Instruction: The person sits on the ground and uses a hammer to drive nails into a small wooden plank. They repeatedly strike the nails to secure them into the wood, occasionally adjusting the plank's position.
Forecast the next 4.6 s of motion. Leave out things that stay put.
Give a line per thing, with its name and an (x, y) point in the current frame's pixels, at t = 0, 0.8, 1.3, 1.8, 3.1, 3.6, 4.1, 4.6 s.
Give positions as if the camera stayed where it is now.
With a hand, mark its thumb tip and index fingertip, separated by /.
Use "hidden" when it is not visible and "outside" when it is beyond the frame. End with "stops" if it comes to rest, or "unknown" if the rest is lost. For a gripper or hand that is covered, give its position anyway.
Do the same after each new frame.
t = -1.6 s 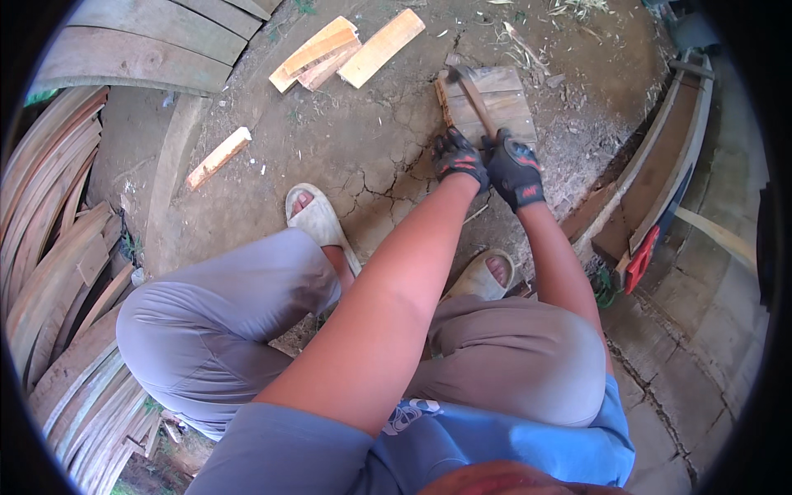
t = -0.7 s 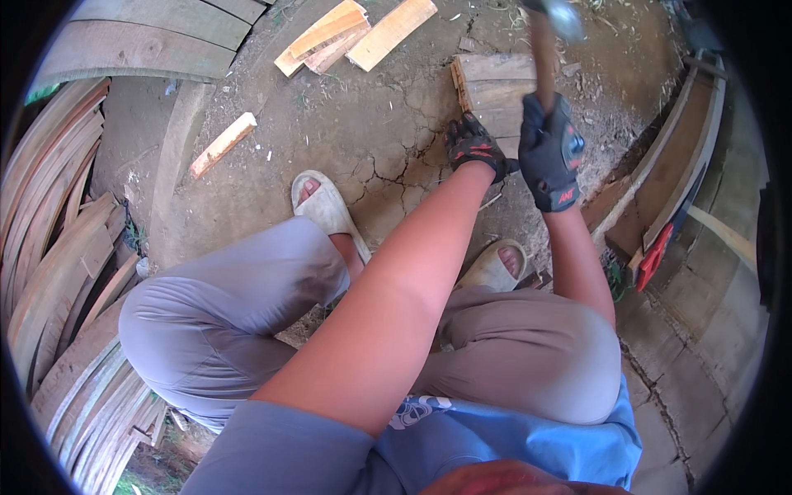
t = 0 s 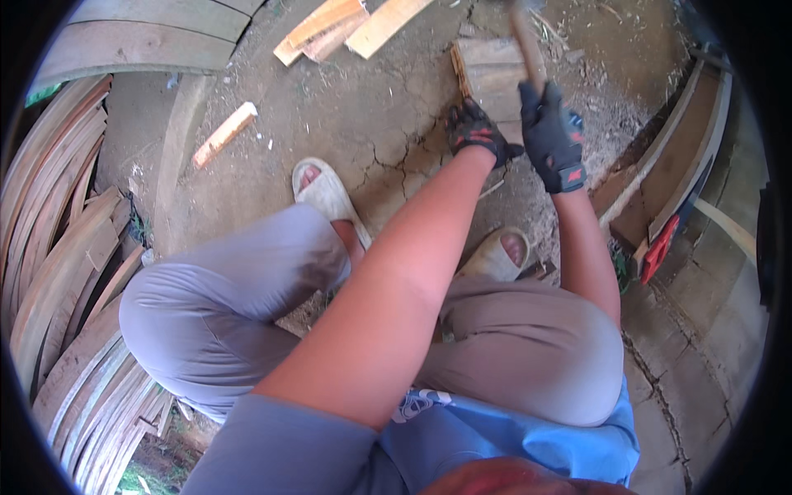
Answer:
claw hammer with wooden handle: (528, 49) (501, 64) (590, 197) (543, 234) (542, 230) stops
small wooden plank panel: (497, 84) (506, 94) (512, 101) (512, 101) (512, 101) (512, 101) (511, 97) (510, 95)
right hand: (523, 90)/(536, 98) (512, 99)/(525, 107) (566, 222)/(560, 233) (513, 253)/(519, 254) (521, 248)/(506, 259) stops

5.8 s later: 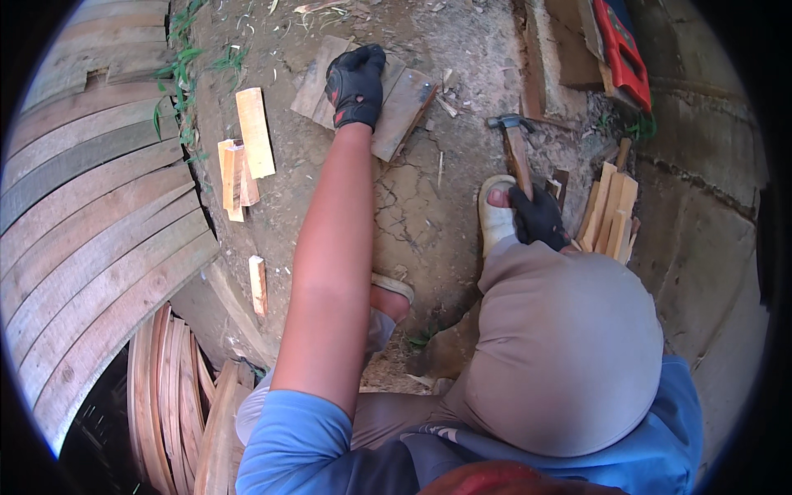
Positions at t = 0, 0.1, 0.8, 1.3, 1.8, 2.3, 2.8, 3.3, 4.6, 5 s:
claw hammer with wooden handle: (517, 153) (517, 153) (518, 154) (507, 60) (425, 58) (423, 51) (442, 41) (422, 52) (430, 73) (448, 24)
small metal nail: (385, 63) (385, 65) (383, 67) (378, 69) (376, 68) (377, 69) (375, 71) (367, 69) hidden (371, 89)
left hand: (379, 50)/(373, 53) (379, 52)/(370, 54) (385, 52)/(378, 54) (387, 51)/(379, 49) (394, 58)/(392, 56) (392, 62)/(390, 57) (393, 64)/(389, 59) (384, 69)/(388, 59) (358, 85)/(330, 68) (357, 85)/(331, 70)
right hand: (513, 189)/(515, 204) (512, 188)/(514, 202) (515, 188)/(516, 203) (504, 111)/(515, 127) (458, 99)/(479, 89) (457, 98)/(480, 91) (457, 92)/(478, 83) (457, 105)/(478, 100) (467, 103)/(488, 99) (479, 85)/(501, 78)

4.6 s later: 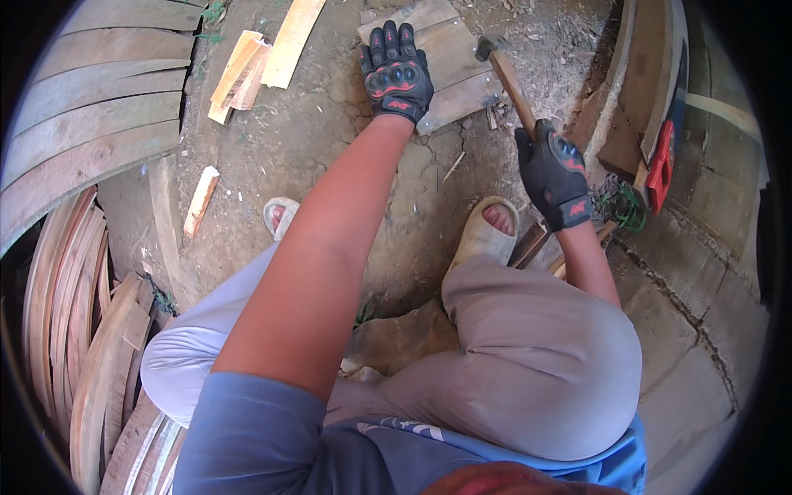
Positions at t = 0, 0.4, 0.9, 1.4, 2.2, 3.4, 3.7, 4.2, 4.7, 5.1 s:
claw hammer with wooden handle: (511, 84) (550, 59) (521, 83) (532, 86) (521, 98) (631, 89) (587, 56) (616, 50) (627, 56) (608, 63)
right hand: (528, 126)/(544, 133) (545, 119)/(560, 122) (523, 123)/(543, 130) (534, 132)/(549, 137) (520, 136)/(537, 139) (567, 119)/(574, 122) (558, 115)/(566, 123) (564, 111)/(565, 126) (563, 119)/(568, 125) (563, 123)/(568, 135)

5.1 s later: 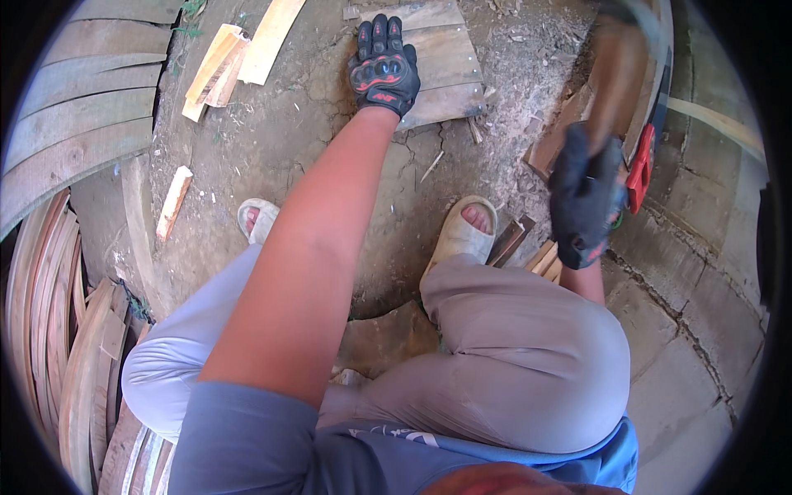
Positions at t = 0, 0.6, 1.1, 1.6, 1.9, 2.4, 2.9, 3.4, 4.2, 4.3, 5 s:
claw hammer with wooden handle: (615, 80) (667, 131) (654, 119) (519, 147) (508, 196) stops
small wooden plank panel: (420, 64) (428, 65) (430, 66) (441, 69) stops
left hand: (409, 47)/(393, 18) (415, 49)/(399, 20) (417, 47)/(402, 17) (414, 48)/(399, 22) (371, 191)/(375, 172) (373, 225)/(370, 214) (373, 224)/(369, 218) (430, 60)/(431, 39) (475, 33)/(464, 25) stops
right hand: (563, 134)/(567, 146) (584, 135)/(581, 138) (574, 130)/(570, 140) (505, 189)/(509, 198) (480, 218)/(486, 234) (483, 217)/(482, 229) stops

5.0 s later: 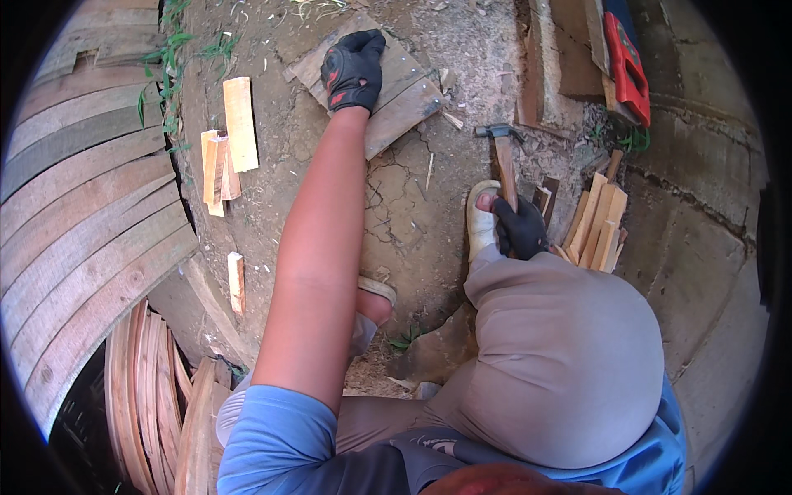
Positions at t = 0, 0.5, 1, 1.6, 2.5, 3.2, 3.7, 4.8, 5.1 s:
claw hammer with wooden handle: (505, 163) (472, 27) (418, 31) (426, 23) (436, 18) (434, 5) outside (439, 27) (431, 61)
left hand: (382, 41)/(372, 38) (387, 41)/(382, 40) (398, 45)/(391, 41) (394, 45)/(387, 42) (332, 82)/(307, 66) (346, 90)/(314, 80) stops
right hand: (495, 199)/(496, 210) (488, 84)/(505, 82) (459, 79)/(481, 74) (463, 76)/(479, 69) (458, 73)/(482, 76) (451, 73)/(473, 71) (464, 75)/(485, 71) (466, 89)/(486, 93) (460, 101)/(480, 96)

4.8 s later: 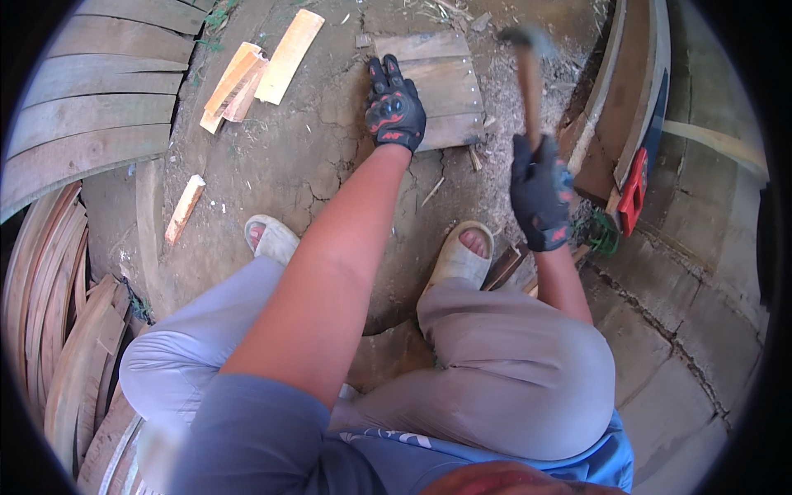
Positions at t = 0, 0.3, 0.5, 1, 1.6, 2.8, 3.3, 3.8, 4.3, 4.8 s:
claw hammer with wooden handle: (530, 87) (497, 104) (553, 75) (603, 69) (614, 103) (516, 104) (509, 107) (494, 107) (501, 98) (505, 185)
left hand: (407, 85)/(385, 60) (412, 80)/(391, 54) (406, 81)/(384, 58) (403, 83)/(381, 60) (410, 82)/(389, 56) (413, 79)/(390, 53) (418, 80)/(396, 55) (415, 80)/(392, 54) (417, 80)/(394, 55) (382, 174)/(373, 155)
right hand: (520, 143)/(530, 154) (501, 148)/(515, 152) (531, 134)/(540, 141) (556, 112)/(561, 119) (544, 124)/(548, 133) (514, 144)/(527, 158) (507, 149)/(521, 158) (495, 146)/(509, 154) (506, 137)/(518, 148) (483, 223)/(484, 230)

